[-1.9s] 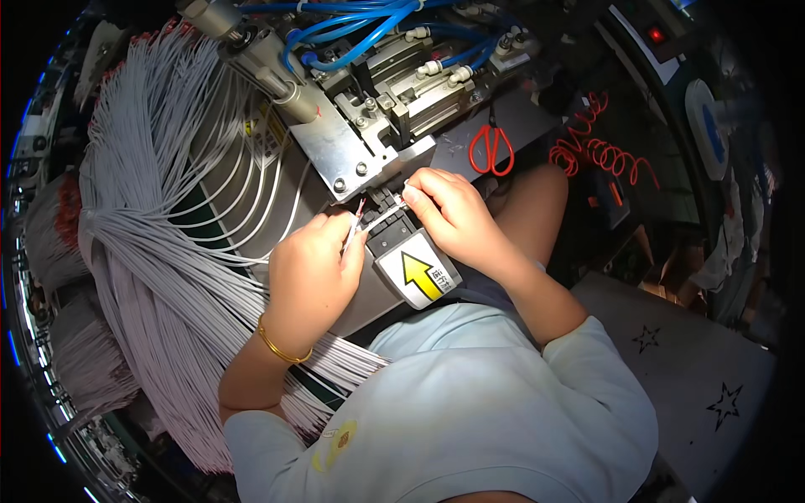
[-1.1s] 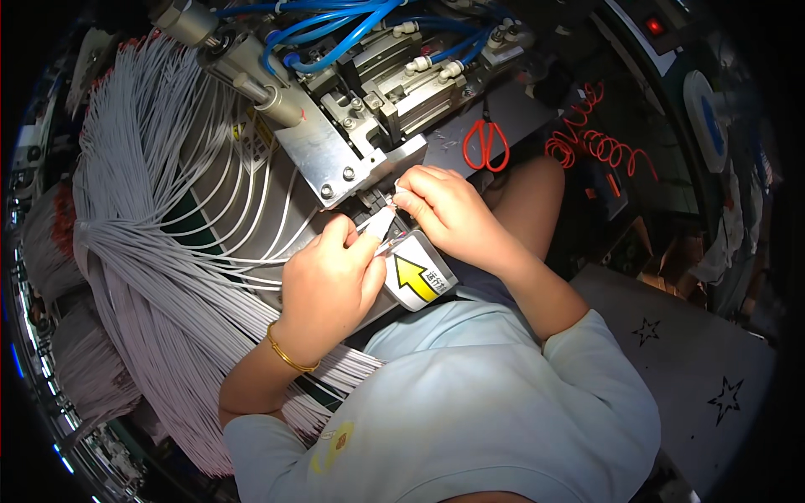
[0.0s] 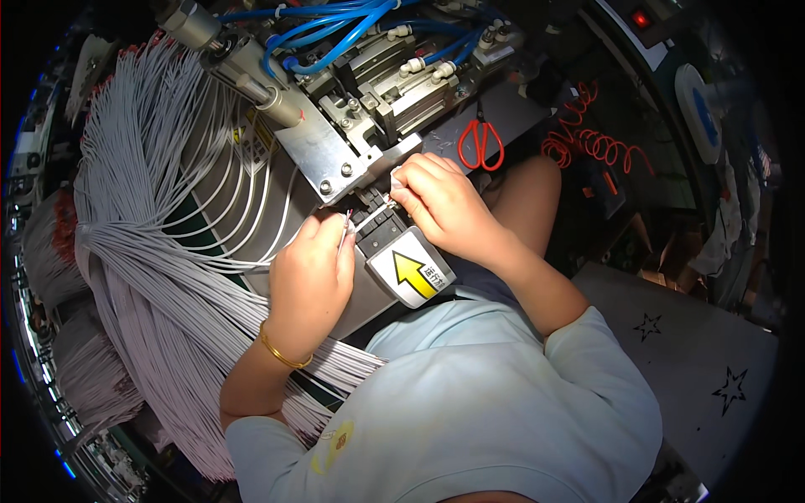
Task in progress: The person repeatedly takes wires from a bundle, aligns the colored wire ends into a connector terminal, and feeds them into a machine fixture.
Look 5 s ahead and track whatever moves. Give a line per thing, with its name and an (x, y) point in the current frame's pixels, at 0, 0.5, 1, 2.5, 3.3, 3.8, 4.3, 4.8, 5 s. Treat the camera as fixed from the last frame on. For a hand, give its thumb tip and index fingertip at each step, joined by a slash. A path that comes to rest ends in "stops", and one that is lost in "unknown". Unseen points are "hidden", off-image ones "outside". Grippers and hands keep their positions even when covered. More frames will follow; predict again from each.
white cable with colored wire ends: (371, 218) (370, 218) (268, 203) (268, 203) (268, 203) (268, 203) (268, 203) hidden hidden
white cable with colored wire ends: hidden hidden (340, 231) (360, 236) (366, 221) (366, 221) (365, 220) (283, 211) (283, 211)
right hand: (396, 192)/(402, 184) (394, 194)/(399, 191) (399, 195)/(408, 190) (380, 221)/(387, 221) (391, 190)/(401, 195) (394, 197)/(398, 190) (399, 201)/(399, 191) (398, 203)/(403, 196) (380, 233)/(383, 224)

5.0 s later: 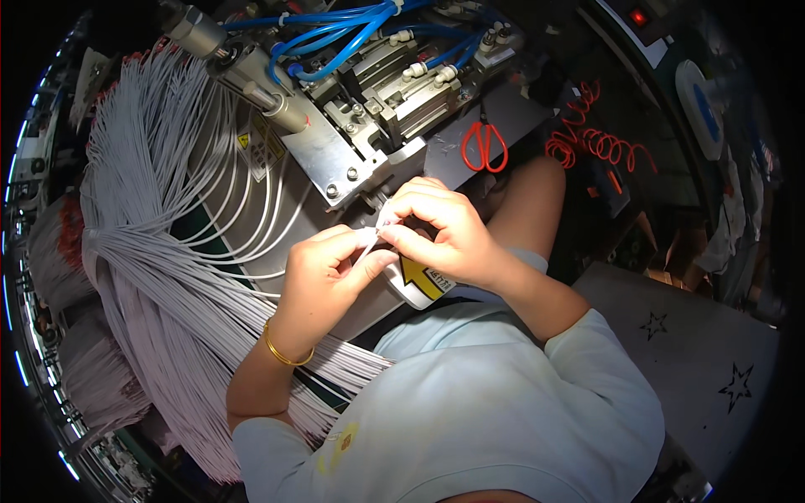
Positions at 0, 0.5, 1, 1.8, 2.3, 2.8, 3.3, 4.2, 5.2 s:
white cable with colored wire ends: (365, 250) (379, 242) (375, 235) (368, 227) (290, 218) stops
left hand: (388, 251)/(373, 254) (381, 254)/(376, 254) (376, 247)/(372, 249) (394, 253)/(380, 244) (397, 315)/(389, 303) (383, 245)/(364, 251) (373, 242)/(360, 248) (375, 243)/(371, 249) (373, 242)/(375, 240)
right hand: (386, 236)/(389, 227) (390, 246)/(392, 239) (390, 228)/(393, 226) (397, 189)/(404, 188) (407, 188)/(410, 191) (405, 197)/(409, 200) (387, 232)/(387, 221) (385, 224)/(391, 225) (386, 234)/(388, 230)

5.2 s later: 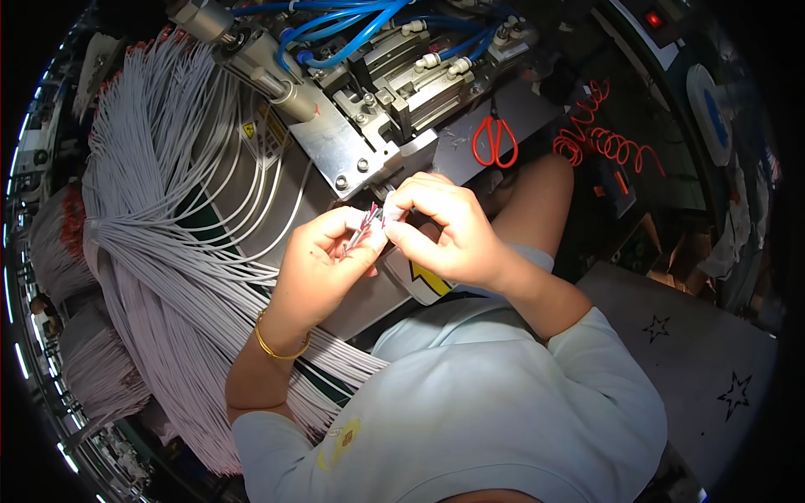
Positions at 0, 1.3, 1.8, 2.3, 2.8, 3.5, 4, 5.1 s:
white cable with colored wire ends: (379, 226) (392, 209) (378, 218) (301, 204) (301, 204) (301, 204) (301, 204) hidden
left hand: (382, 235)/(384, 232) (370, 247)/(367, 233) (388, 251)/(389, 221) (384, 235)/(379, 224) (381, 235)/(374, 238) (384, 235)/(383, 238) (381, 235)/(376, 238) (389, 262)/(385, 241)
right hand: (395, 227)/(398, 223) (408, 187)/(415, 191) (409, 199)/(415, 199) (399, 227)/(406, 218) (392, 239)/(394, 225) (391, 234)/(391, 230) (403, 240)/(403, 232) (406, 185)/(413, 188)

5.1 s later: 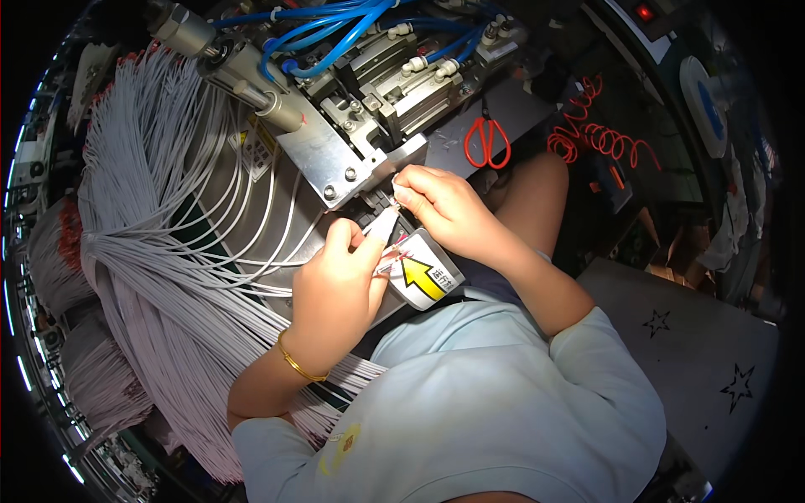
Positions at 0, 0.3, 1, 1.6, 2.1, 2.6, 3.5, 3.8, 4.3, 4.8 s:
white cable with colored wire ends: (374, 223) (372, 226) (280, 224) (280, 224) (280, 224) (280, 224) hidden hidden hidden hidden
white cable with colored wire ends: hidden hidden (379, 239) (393, 235) (358, 227) (370, 221) (371, 228) (371, 227) (373, 226) (292, 210)
left hand: (383, 269)/(377, 248) (384, 264)/(380, 240) (385, 245)/(388, 237) (397, 239)/(386, 230) (369, 235)/(372, 233) (370, 238)/(366, 230) (390, 263)/(384, 237) (391, 262)/(384, 240) (396, 255)/(387, 232) (380, 247)/(374, 236)
right hand: (397, 191)/(404, 194) (398, 198)/(406, 198) (394, 233)/(392, 224) (411, 220)/(417, 216) (385, 221)/(387, 216) (390, 210)/(394, 210) (404, 200)/(411, 198) (401, 196)/(409, 197) (404, 200)/(406, 197) (394, 230)/(396, 223)

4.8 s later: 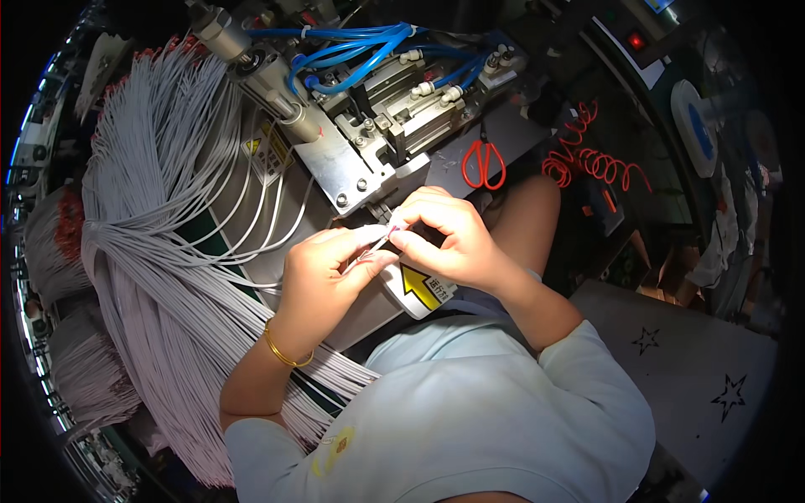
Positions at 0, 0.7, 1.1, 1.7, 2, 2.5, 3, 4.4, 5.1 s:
white cable with colored wire ends: (377, 244) (379, 250) (374, 238) (381, 231) (384, 228) (381, 231) (384, 227) (302, 221) (302, 221)
left hand: (381, 255)/(376, 245) (378, 251)/(379, 251) (372, 254)/(376, 253) (358, 256)/(353, 253) (377, 261)/(371, 255) (354, 259)/(351, 251) (375, 258)/(370, 244) (374, 258)/(368, 252) (373, 254)/(372, 252)
right hand: (396, 239)/(398, 233) (393, 250)/(393, 247) (399, 223)/(402, 227) (401, 206)/(415, 212) (400, 208)/(414, 212) (403, 208)/(415, 214) (402, 206)/(404, 202) (385, 249)/(386, 239) (386, 237)/(391, 234)

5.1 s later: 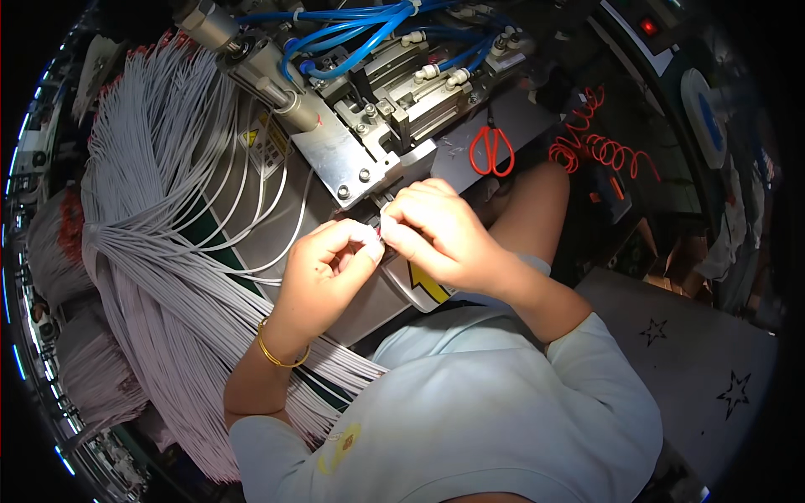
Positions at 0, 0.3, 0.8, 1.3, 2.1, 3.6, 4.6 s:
white cable with colored wire ends: (377, 238) (387, 225) (389, 217) (392, 219) (385, 224) (304, 211) (304, 211)
left hand: (379, 247)/(378, 245) (371, 241)/(364, 233) (375, 234)/(366, 228) (374, 239)/(371, 233) (403, 251)/(392, 236) (387, 272)/(381, 261) (386, 241)/(382, 241)
right hand: (393, 229)/(398, 226) (410, 201)/(416, 204) (414, 197)/(422, 202) (411, 199)/(418, 197) (416, 206)/(417, 194) (442, 179)/(436, 161) (397, 233)/(394, 222)

